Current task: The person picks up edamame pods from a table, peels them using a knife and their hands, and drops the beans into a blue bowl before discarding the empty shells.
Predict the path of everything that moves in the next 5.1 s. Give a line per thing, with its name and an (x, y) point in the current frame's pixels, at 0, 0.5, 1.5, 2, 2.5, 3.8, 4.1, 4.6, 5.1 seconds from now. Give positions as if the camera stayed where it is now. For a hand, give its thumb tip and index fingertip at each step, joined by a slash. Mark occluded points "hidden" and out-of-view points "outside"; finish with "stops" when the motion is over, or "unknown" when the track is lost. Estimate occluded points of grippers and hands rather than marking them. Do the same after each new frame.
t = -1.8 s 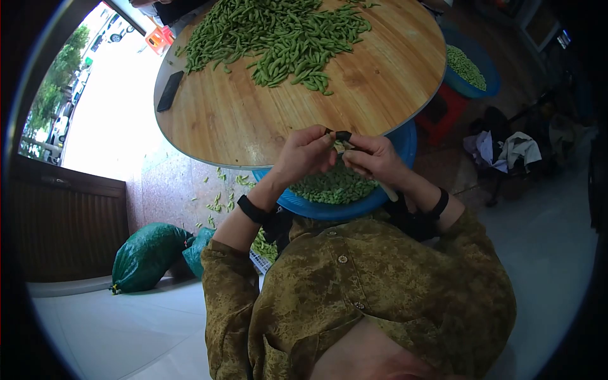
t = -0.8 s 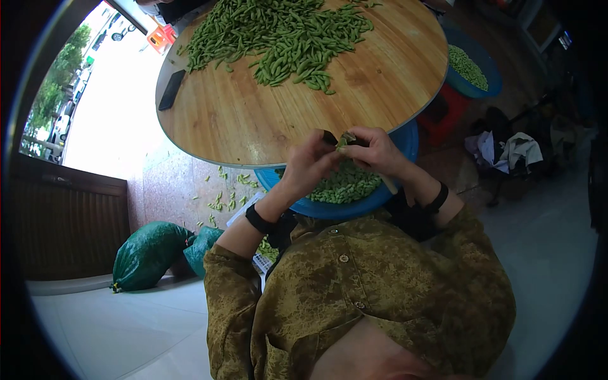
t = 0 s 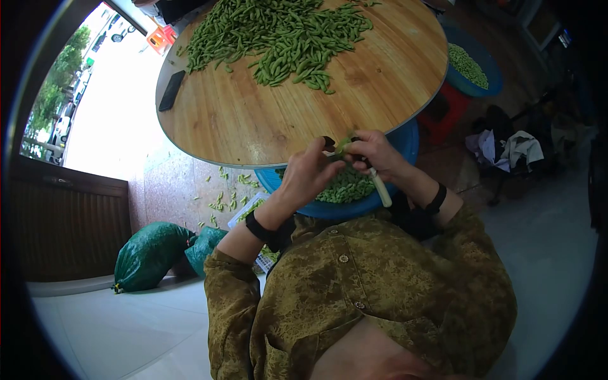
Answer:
small knife with cream handle: (373, 175) (363, 187) (364, 169) (367, 167) (375, 172) (394, 155) (398, 158) (375, 175) (382, 165)
green edamame pod: hidden hidden (329, 122) (330, 124) (332, 137) (360, 113) (366, 115) hidden hidden
left hand: (335, 161)/(330, 153) (286, 120)/(285, 116) (325, 126)/(326, 126) (323, 128)/(326, 123) (333, 143)/(320, 141) (327, 133)/(333, 116) (343, 157)/(351, 147) (259, 197)/(258, 189) (322, 104)/(316, 97)
right hand: (347, 145)/(348, 150) (342, 152)/(338, 158) (343, 132)/(328, 130) (346, 131)/(329, 124) (351, 135)/(335, 136) (373, 120)/(358, 108) (380, 119)/(364, 107) (348, 147)/(347, 154) (364, 128)/(359, 135)

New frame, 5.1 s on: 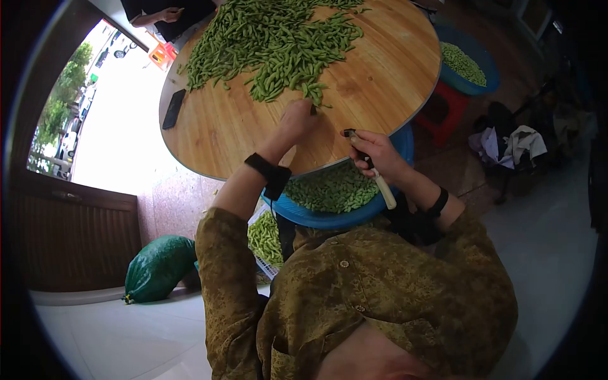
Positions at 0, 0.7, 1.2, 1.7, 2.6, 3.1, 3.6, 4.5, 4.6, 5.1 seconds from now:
small knife with cream handle: (374, 174) (359, 179) (358, 179) (364, 179) (345, 154) (346, 174) (371, 172) (361, 173) (361, 175) (368, 175)
green edamame pod: (313, 108) (321, 139) (321, 140) (326, 140) (332, 154) (277, 217) hidden hidden hidden hidden
left hand: (315, 117)/(309, 111) (317, 145)/(319, 145) (316, 144)/(320, 146) (323, 146)/(324, 144) (332, 160)/(332, 164) (270, 218)/(268, 216) (310, 105)/(307, 99) (318, 135)/(319, 140) (318, 135)/(320, 138) (327, 142)/(326, 136)
right hand: (354, 139)/(349, 146) (338, 144)/(321, 140) (335, 146)/(326, 150) (342, 140)/(324, 139) (337, 157)/(337, 141) (347, 180)/(347, 170) (346, 147)/(343, 153) (339, 144)/(324, 132) (339, 142)/(324, 132) (346, 141)/(331, 137)

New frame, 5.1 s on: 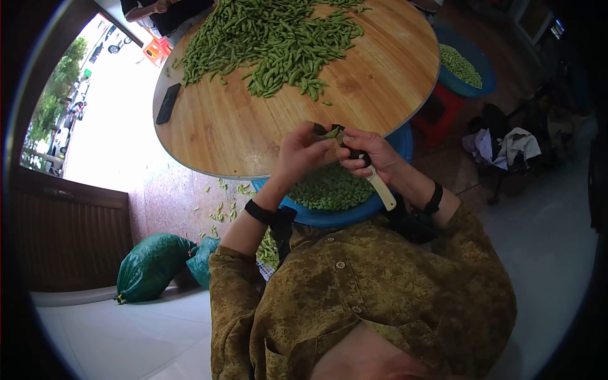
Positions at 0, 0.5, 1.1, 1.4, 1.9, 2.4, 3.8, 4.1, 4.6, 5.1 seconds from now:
small knife with cream handle: (371, 172) (378, 176) (373, 178) (363, 163) (378, 179) (386, 176) (368, 173) (369, 173) (381, 174) (382, 179)
green edamame pod: (331, 134) (333, 138) (332, 144) (337, 154) (342, 158) hidden hidden hidden hidden hidden
green edamame pod: (327, 103) (327, 103) (327, 103) (327, 103) (327, 103) (327, 103) (338, 137) (339, 140) (346, 150) (343, 155)
left hand: (329, 138)/(328, 132) (334, 145)/(323, 140) (326, 138)/(331, 145) (333, 151)/(336, 147) (341, 168)/(335, 160) (268, 201)/(263, 196) (334, 137)/(333, 141) (334, 140)/(334, 143) (338, 146)/(341, 143) (335, 151)/(337, 149)
right hand: (348, 137)/(333, 133) (354, 141)/(335, 137) (350, 155)/(343, 158) (354, 163)/(342, 153) (348, 160)/(349, 158) (355, 154)/(359, 159) (350, 146)/(333, 134) (350, 148)/(334, 138) (362, 155)/(343, 149) (357, 161)/(339, 153)

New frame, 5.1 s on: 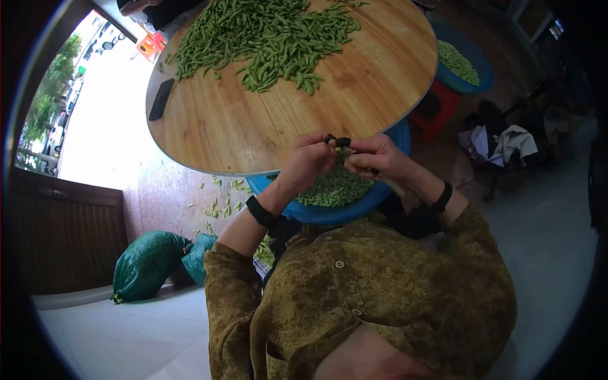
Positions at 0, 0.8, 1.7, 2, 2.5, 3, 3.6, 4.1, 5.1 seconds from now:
small knife with cream handle: (380, 176) (357, 164) (361, 163) (359, 169) (368, 171) (375, 176) (371, 173) (374, 166) (377, 173)
green edamame pod: hidden hidden (323, 116) (323, 124) (327, 132) (335, 135) (335, 142) (340, 140) (347, 155)
left hand: (331, 147)/(333, 145) (252, 195)/(255, 194) (320, 123)/(318, 122) (319, 133)/(317, 132) (317, 136)/(322, 133) (329, 146)/(322, 142) (327, 135)/(337, 137) (339, 147)/(335, 135) (342, 157)/(342, 149)
right hand: (354, 158)/(336, 149) (350, 173)/(350, 171) (344, 126)/(328, 122) (340, 136)/(320, 126) (347, 138)/(333, 139) (353, 141)/(332, 138) (344, 155)/(336, 149) (348, 140)/(350, 139) (353, 151)/(354, 155)

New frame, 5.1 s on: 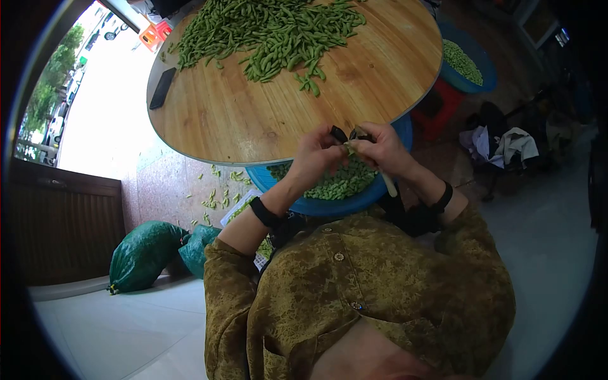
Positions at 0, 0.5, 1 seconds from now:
left hand: (344, 149)/(344, 141) (349, 161)/(347, 148) (260, 172)/(258, 169)
right hand: (355, 144)/(356, 147) (364, 136)/(368, 141) (354, 140)/(346, 141)

